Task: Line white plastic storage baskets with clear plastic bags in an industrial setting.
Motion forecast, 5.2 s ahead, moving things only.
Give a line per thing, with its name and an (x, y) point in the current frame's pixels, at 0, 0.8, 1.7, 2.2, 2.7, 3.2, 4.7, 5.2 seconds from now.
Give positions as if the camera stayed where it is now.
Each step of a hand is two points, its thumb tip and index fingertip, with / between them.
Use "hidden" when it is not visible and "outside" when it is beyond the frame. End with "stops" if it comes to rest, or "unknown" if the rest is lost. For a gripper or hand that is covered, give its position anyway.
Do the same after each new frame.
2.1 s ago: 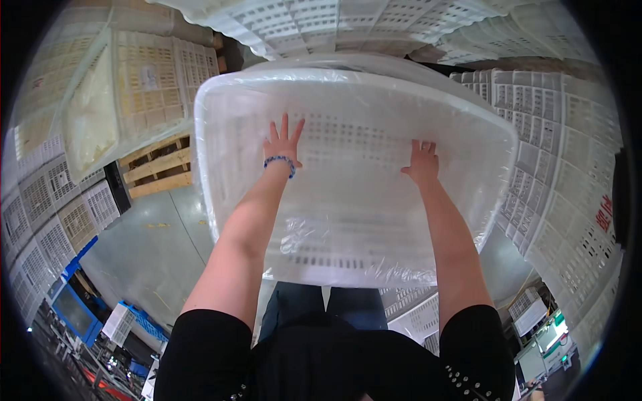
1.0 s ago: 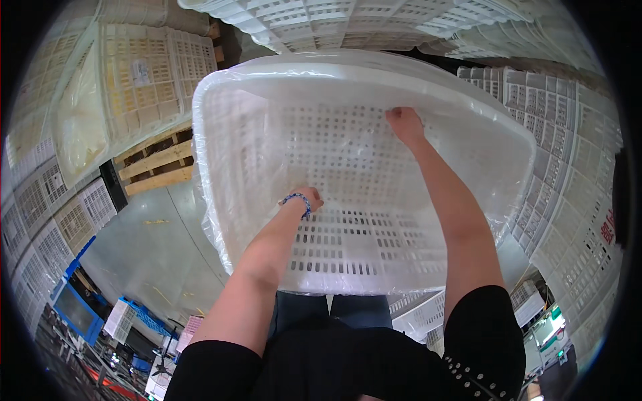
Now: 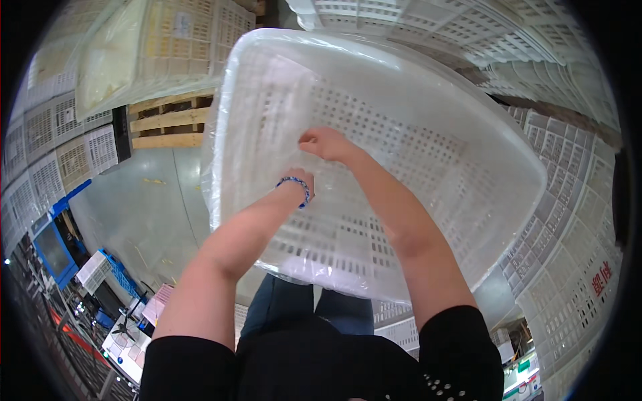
clear plastic bag: (361, 168) (414, 124) stops
clear plastic bag: hidden hidden outside outside outside (376, 390) outside outside
left hand: (316, 191)/(309, 178) (278, 247)/(276, 223) (249, 336)/(245, 329) (288, 339)/(294, 334) (282, 332)/(291, 324) (351, 334)/(355, 327) (385, 371)/(392, 365) (397, 383)/(399, 382)
right hand: (313, 139)/(314, 136) (364, 215)/(364, 208) (216, 323)/(214, 318) (224, 334)/(225, 329) (236, 335)/(239, 331) (361, 357)/(359, 355) (370, 382)/(374, 379) (383, 382)/(387, 380)

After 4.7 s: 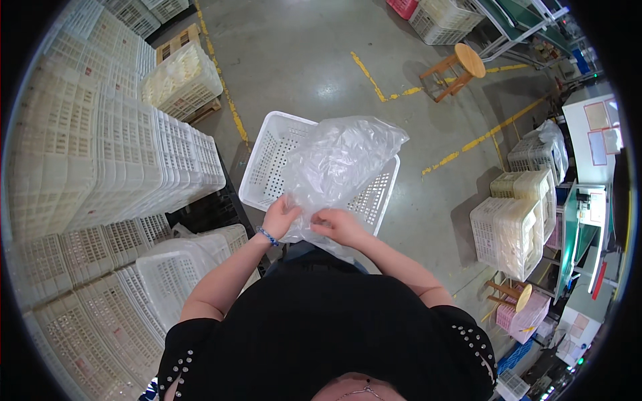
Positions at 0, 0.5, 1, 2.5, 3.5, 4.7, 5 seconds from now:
clear plastic bag: (336, 170) (316, 216) (332, 182) (286, 237) (324, 195) (365, 246) (361, 224)
left hand: (301, 211)/(299, 200) (286, 203)/(291, 194) (265, 130)/(267, 126) (256, 219)/(259, 218) (219, 227)/(224, 229) (284, 174)/(295, 166) (253, 151)/(258, 150)
right hand: (317, 225)/(317, 217) (336, 180)/(330, 177) (427, 173)/(428, 167) (338, 188)/(336, 190) (455, 146)/(452, 146) (374, 213)/(380, 204) (422, 192)/(424, 185)

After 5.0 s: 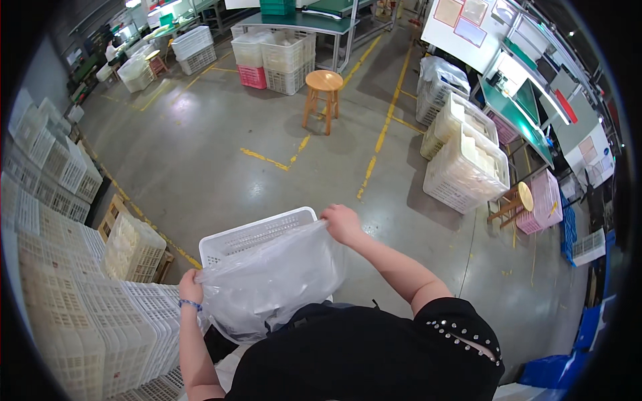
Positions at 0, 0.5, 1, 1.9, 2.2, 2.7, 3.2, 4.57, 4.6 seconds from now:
clear plastic bag: (273, 281) (258, 280) (254, 284) (265, 256) (275, 271) (273, 270) (272, 274) (276, 282) (276, 282)
left hand: (196, 278)/(198, 274) (219, 329)/(220, 322) (200, 288)/(201, 283) (193, 244)/(193, 244) (205, 267)/(203, 271) (208, 308)/(213, 309) (221, 326)/(221, 327) (259, 296)/(254, 283) (260, 296)/(255, 285)
right hand: (327, 222)/(324, 216) (333, 297)/(333, 291) (331, 242)/(327, 238) (335, 196)/(335, 193) (332, 207)/(335, 206) (363, 260)/(364, 262) (348, 279)/(347, 281) (258, 283)/(254, 281) (253, 280)/(250, 277)

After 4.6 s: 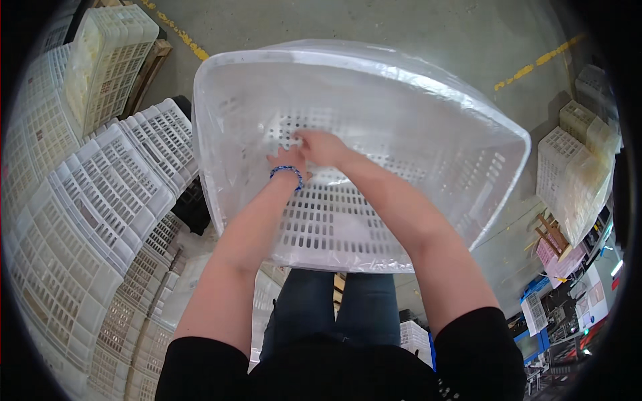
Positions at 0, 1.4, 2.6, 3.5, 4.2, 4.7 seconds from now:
clear plastic bag: (349, 162) (350, 159) (366, 164) (364, 170) (363, 168) (359, 165)
white perforated plastic basket: (349, 165) (349, 165) (364, 166) (361, 173) (361, 168) (358, 165)
left hand: (307, 173)/(303, 144) (386, 202)/(383, 191) (236, 50)/(245, 58) (209, 75)/(215, 76) (232, 168)/(241, 163) (240, 203)/(250, 197)
right hand: (309, 146)/(304, 134) (417, 113)/(429, 103) (501, 154)/(496, 155) (527, 148)/(508, 155) (486, 207)/(489, 203) (467, 245)/(465, 244)

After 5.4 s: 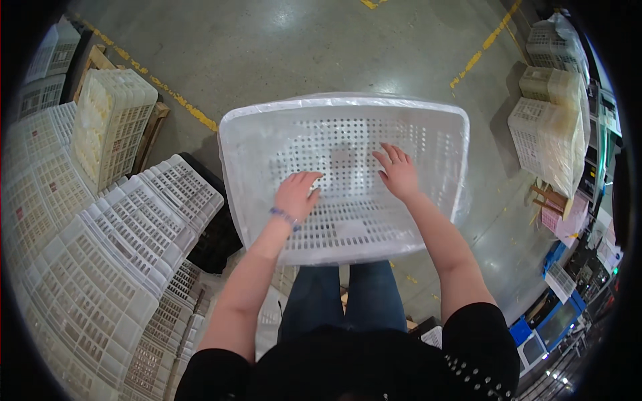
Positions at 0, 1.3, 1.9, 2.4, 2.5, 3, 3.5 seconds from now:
left hand: (309, 192)/(310, 183) (463, 244)/(457, 232) (510, 147)/(500, 140) (553, 76)/(547, 72) (547, 67)/(541, 63) unknown
right hand: (388, 170)/(383, 153) (495, 274)/(494, 266) (543, 212)/(539, 209) (579, 140)/(576, 139) (587, 126)/(583, 124) unknown

